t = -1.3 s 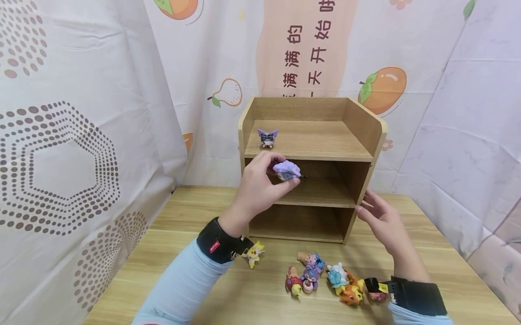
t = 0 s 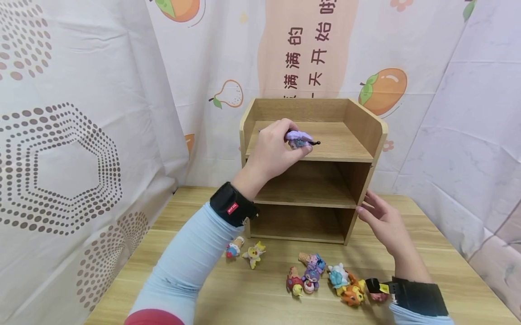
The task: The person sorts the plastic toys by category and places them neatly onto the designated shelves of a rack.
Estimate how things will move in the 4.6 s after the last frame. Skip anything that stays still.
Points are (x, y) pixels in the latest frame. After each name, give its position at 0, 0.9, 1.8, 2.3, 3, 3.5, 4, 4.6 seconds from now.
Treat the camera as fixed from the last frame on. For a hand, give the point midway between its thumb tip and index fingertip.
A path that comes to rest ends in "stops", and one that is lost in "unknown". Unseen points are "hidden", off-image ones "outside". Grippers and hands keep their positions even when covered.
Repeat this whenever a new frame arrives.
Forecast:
large purple Kuromi figure with bunny ears: (299, 141) (305, 129) stops
left hand: (308, 140) (312, 131) (314, 130) (314, 126) (313, 124) (310, 128) (311, 126) (312, 123)

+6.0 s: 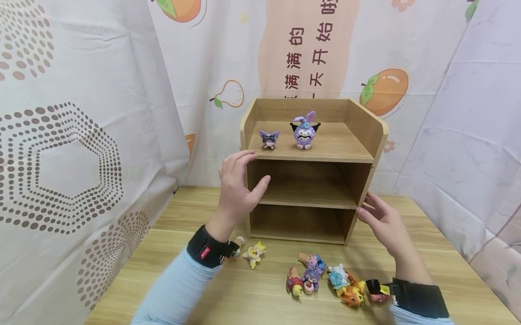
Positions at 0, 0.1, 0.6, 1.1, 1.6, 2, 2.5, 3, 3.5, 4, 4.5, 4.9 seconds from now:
left hand: (267, 167) (263, 169) (249, 174) (247, 181) (252, 189) (253, 193) (251, 196) (252, 197) stops
right hand: (369, 202) (368, 201) (381, 195) (383, 195) (357, 210) (337, 227) (320, 249) (309, 267) (311, 276) stops

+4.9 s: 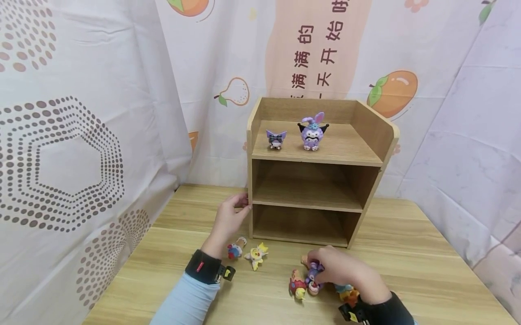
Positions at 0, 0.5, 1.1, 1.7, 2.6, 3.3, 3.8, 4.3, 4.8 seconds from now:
purple rabbit figure with cake: (314, 274) (318, 263) (331, 240) (340, 224) (351, 205) (363, 170) (364, 153) (359, 143) (354, 138)
right hand: (317, 277) (319, 264) (334, 239) (346, 223) (358, 204) (371, 167) (374, 148) (367, 137) (362, 131)

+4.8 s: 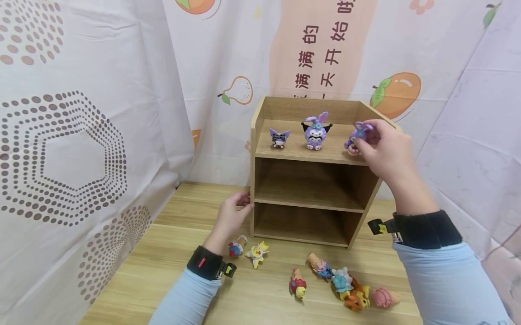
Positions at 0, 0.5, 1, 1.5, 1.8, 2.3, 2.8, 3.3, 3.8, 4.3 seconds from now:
right hand: (366, 131) (364, 129) (365, 126) (371, 127) (364, 137) (356, 144) (362, 143) (363, 144) (368, 147) (371, 160)

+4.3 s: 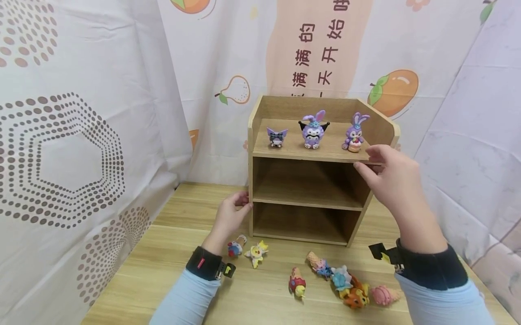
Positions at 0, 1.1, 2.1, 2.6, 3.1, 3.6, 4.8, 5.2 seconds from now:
right hand: (368, 158) (320, 204) (296, 234) (284, 242) (275, 246) (268, 251) (260, 256) (260, 258)

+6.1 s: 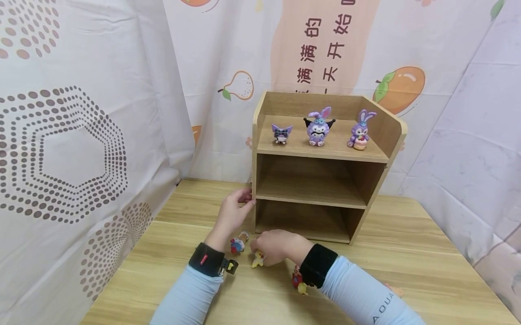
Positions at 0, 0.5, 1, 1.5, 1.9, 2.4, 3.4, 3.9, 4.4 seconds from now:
small yellow and white figure: (258, 259) (260, 259) (263, 253) (267, 239) (272, 227) (276, 215) (296, 193) (299, 188) (297, 183)
right hand: (264, 261) (267, 261) (271, 255) (272, 243) (277, 231) (282, 221) (301, 199) (304, 193) (302, 186)

